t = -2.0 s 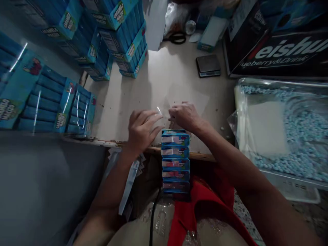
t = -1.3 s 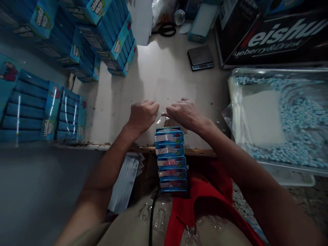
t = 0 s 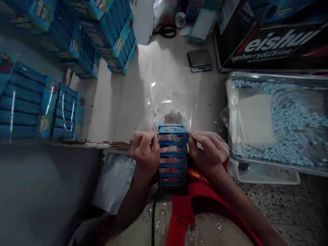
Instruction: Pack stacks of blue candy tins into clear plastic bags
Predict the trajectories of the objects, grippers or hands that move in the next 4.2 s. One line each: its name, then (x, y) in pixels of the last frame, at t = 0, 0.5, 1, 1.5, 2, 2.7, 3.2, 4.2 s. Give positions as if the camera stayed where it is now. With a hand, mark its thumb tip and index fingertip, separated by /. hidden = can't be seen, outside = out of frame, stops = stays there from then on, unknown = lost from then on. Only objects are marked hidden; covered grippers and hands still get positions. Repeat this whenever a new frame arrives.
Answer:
stack of blue candy tins: (173, 157) (172, 157) (172, 157) (173, 155) (179, 154) (180, 159) (179, 156) (178, 125)
clear plastic bag: (173, 99) (177, 98) (175, 106) (171, 118) (177, 123) (178, 138) (178, 148) (178, 123)
left hand: (154, 131)/(156, 137) (154, 134)/(158, 132) (155, 129)/(154, 130) (158, 145)/(160, 150) (167, 144)/(166, 144) (168, 177)/(171, 178) (175, 197)/(162, 158) (172, 153)/(170, 138)
right hand: (190, 134)/(188, 137) (190, 139)/(190, 145) (189, 133)/(186, 136) (188, 142)/(188, 147) (200, 143)/(198, 143) (208, 189)/(204, 182) (196, 197)/(199, 165) (186, 151)/(185, 144)

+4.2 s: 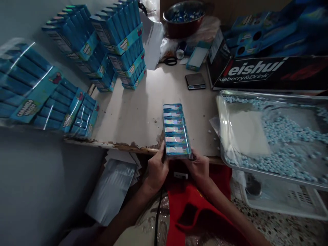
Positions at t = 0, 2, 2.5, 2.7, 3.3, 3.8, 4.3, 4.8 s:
stack of blue candy tins: (176, 131) outside outside outside outside outside hidden hidden
stack of blue candy tins: (118, 26) (118, 26) hidden hidden hidden (167, 157) stops
clear plastic bag: (176, 130) outside outside outside outside outside hidden hidden
clear plastic bag: hidden hidden hidden (234, 121) (237, 125) (181, 90) (170, 106) (171, 110)
left hand: (168, 155)/(166, 140) outside unknown
right hand: (181, 154)/(181, 148) (55, 161)/(52, 143) (246, 153)/(249, 145) (242, 148)/(243, 141) (250, 142)/(246, 140) (174, 111)/(172, 110) (170, 120)/(169, 122) (170, 123)/(172, 126)

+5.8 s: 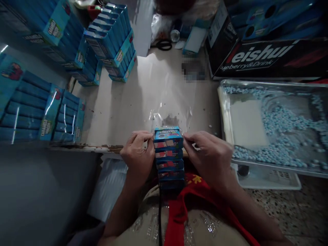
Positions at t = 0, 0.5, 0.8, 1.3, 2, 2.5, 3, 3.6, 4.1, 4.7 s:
stack of blue candy tins: (170, 159) (170, 157) (169, 156) (169, 159) (178, 161) (175, 159) (176, 158) (179, 163) (182, 130) (178, 130)
clear plastic bag: (169, 106) (163, 100) (163, 102) (164, 111) (178, 127) (171, 126) (172, 128) (180, 152) (183, 129) (178, 130)
left hand: (150, 134)/(153, 137) (154, 150)/(157, 150) (149, 139)/(147, 140) (156, 139)/(156, 142) (162, 150)/(162, 152) (161, 161)/(163, 160) (161, 156)/(160, 162) (167, 187)/(162, 193) (167, 158)/(162, 160) (177, 155)/(169, 139)
right hand: (184, 136)/(185, 141) (189, 144)/(188, 144) (182, 144)/(183, 146) (182, 138)/(181, 140) (192, 154)/(194, 155) (194, 153)/(194, 155) (193, 152)/(195, 159) (205, 189)/(213, 199) (191, 161)/(196, 148) (185, 159)/(190, 139)

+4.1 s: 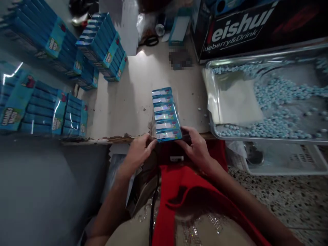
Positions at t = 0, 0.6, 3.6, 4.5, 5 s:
stack of blue candy tins: (166, 115) (164, 116) (79, 112) stops
stack of blue candy tins: (97, 41) (97, 41) (95, 43) (154, 138) (162, 147)
clear plastic bag: (166, 113) (165, 115) (79, 113) stops
clear plastic bag: hidden hidden (222, 92) (181, 94) (160, 94)
left hand: (154, 141)/(151, 144) (165, 139)/(157, 126) (119, 61)/(58, 35) (152, 161)/(150, 142) (136, 132)/(135, 127)
right hand: (176, 142)/(181, 130) (171, 141)/(176, 123) (235, 109)/(229, 109) unknown

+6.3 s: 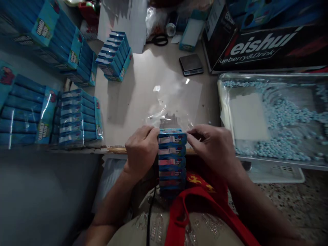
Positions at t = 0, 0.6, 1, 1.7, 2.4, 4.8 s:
stack of blue candy tins: (172, 163) (173, 160) (171, 159) (169, 160) (171, 160) (56, 109)
clear plastic bag: (173, 106) (171, 102) (170, 105) (164, 114) (172, 156) (55, 112)
left hand: (154, 130)/(157, 133) (156, 138)/(159, 138) (153, 140)/(156, 142) (152, 144)/(156, 148) (172, 190)/(168, 184) unknown
right hand: (187, 133)/(185, 135) (189, 142)/(187, 142) (187, 143)/(186, 144) (184, 146)/(184, 152) (202, 190)/(204, 191) (197, 152)/(193, 151)

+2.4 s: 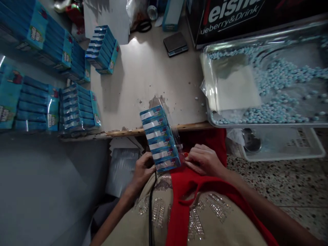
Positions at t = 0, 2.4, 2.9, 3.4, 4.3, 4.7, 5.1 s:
stack of blue candy tins: (160, 139) (54, 102) stops
stack of blue candy tins: (102, 49) hidden hidden hidden (167, 140) stops
clear plastic bag: (161, 135) (55, 105) stops
clear plastic bag: hidden hidden (219, 80) (224, 81) (202, 49) (180, 63) (173, 84)
right hand: (185, 159)/(187, 160) (175, 124)/(172, 123) (214, 111)/(218, 93) (217, 108)/(212, 107) (192, 74)/(200, 80) (172, 74)/(171, 82) (183, 104)/(182, 108)

